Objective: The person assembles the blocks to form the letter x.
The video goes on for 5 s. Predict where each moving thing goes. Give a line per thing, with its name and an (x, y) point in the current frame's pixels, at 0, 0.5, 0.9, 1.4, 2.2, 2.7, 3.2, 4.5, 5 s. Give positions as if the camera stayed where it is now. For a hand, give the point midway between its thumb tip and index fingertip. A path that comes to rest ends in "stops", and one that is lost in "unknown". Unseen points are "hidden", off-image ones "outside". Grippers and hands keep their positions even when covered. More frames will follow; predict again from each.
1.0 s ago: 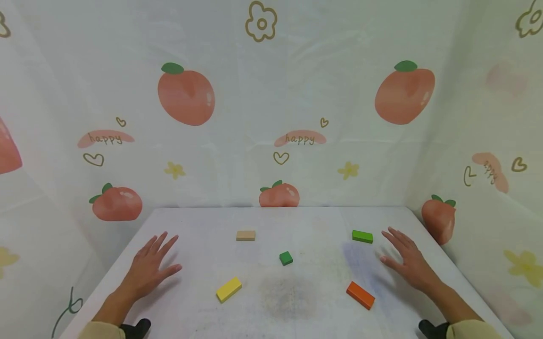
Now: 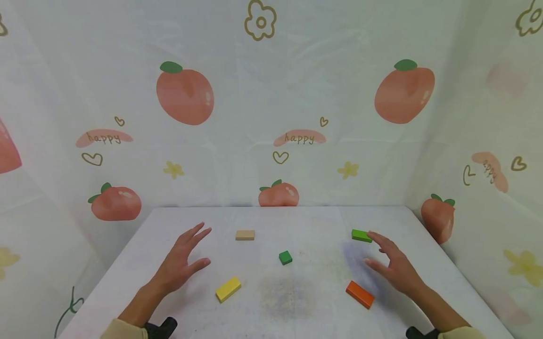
orange rectangular block: (360, 295) (360, 295) (360, 295) (360, 295) (360, 295) (360, 295) (360, 295) (357, 290) (355, 283)
left hand: (207, 246) (222, 243) (238, 243) (258, 249) (272, 254) (277, 255) (279, 255) (284, 258) (284, 257)
right hand: (366, 249) (361, 251) (357, 251) (355, 254) (350, 266) (347, 272) (347, 283) (349, 292) (347, 285)

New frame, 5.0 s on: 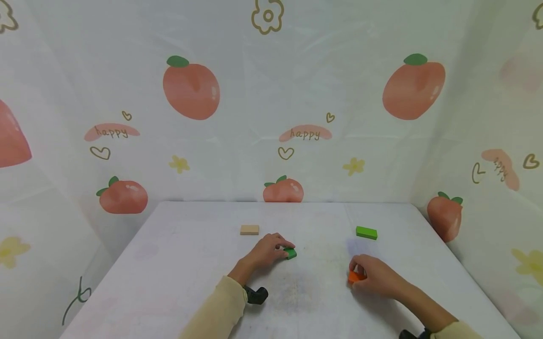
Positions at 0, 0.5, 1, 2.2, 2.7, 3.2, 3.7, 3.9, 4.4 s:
orange rectangular block: (359, 280) (353, 270) (349, 262) (335, 260) (325, 261) (318, 262) (312, 262) (310, 261) (307, 261)
right hand: (351, 282) (345, 273) (341, 264) (327, 260) (318, 262) (310, 262) (305, 262) (303, 262) (300, 263)

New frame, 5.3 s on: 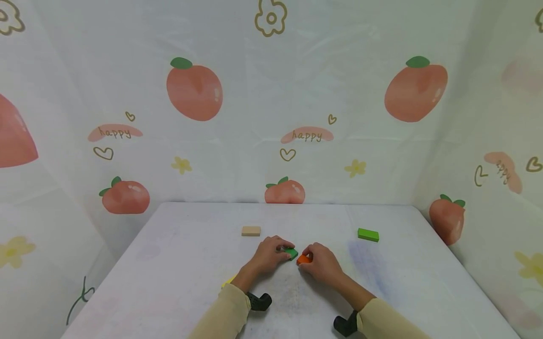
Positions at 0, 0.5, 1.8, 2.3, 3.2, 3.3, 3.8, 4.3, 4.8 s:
left hand: (290, 253) (290, 253) (290, 252) (287, 251) (269, 252) (267, 253) (263, 256) (258, 263) (251, 271)

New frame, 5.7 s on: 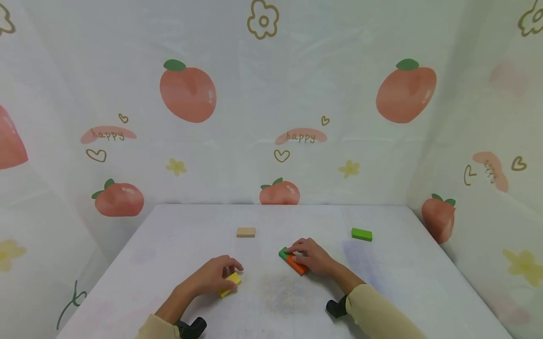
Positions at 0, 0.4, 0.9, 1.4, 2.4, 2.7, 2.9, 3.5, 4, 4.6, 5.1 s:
yellow rectangular block: (230, 284) (231, 283) (233, 282) (235, 278) (241, 270) (244, 266) (247, 264) (253, 261) (256, 259) (262, 257) (267, 256)
left hand: (237, 281) (237, 285) (239, 284) (240, 279) (246, 269) (248, 264) (250, 263) (256, 260) (261, 257) (266, 254) (270, 254)

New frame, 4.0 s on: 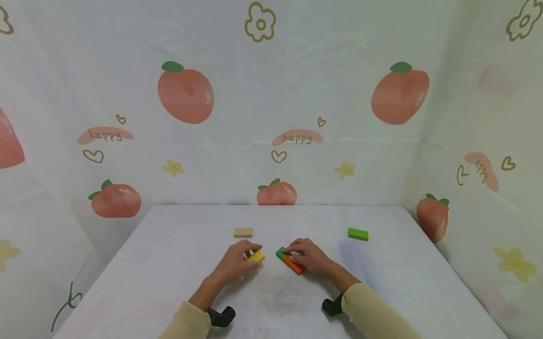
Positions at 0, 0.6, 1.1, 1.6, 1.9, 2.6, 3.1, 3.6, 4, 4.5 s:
yellow rectangular block: (254, 258) (259, 256) (264, 256) (267, 258) (268, 258) (270, 259) stops
left hand: (258, 257) (263, 254) (267, 254) (271, 257) (272, 259) (274, 260) stops

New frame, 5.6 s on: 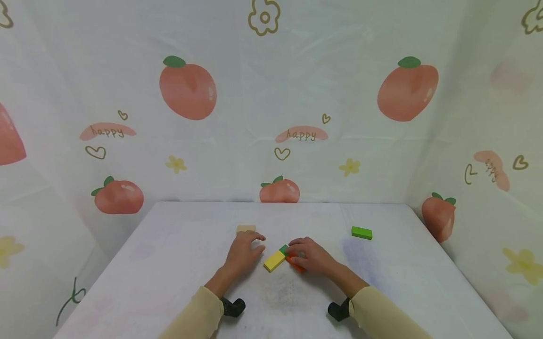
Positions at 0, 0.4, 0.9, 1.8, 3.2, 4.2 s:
left hand: (262, 245) (251, 237) (245, 231) stops

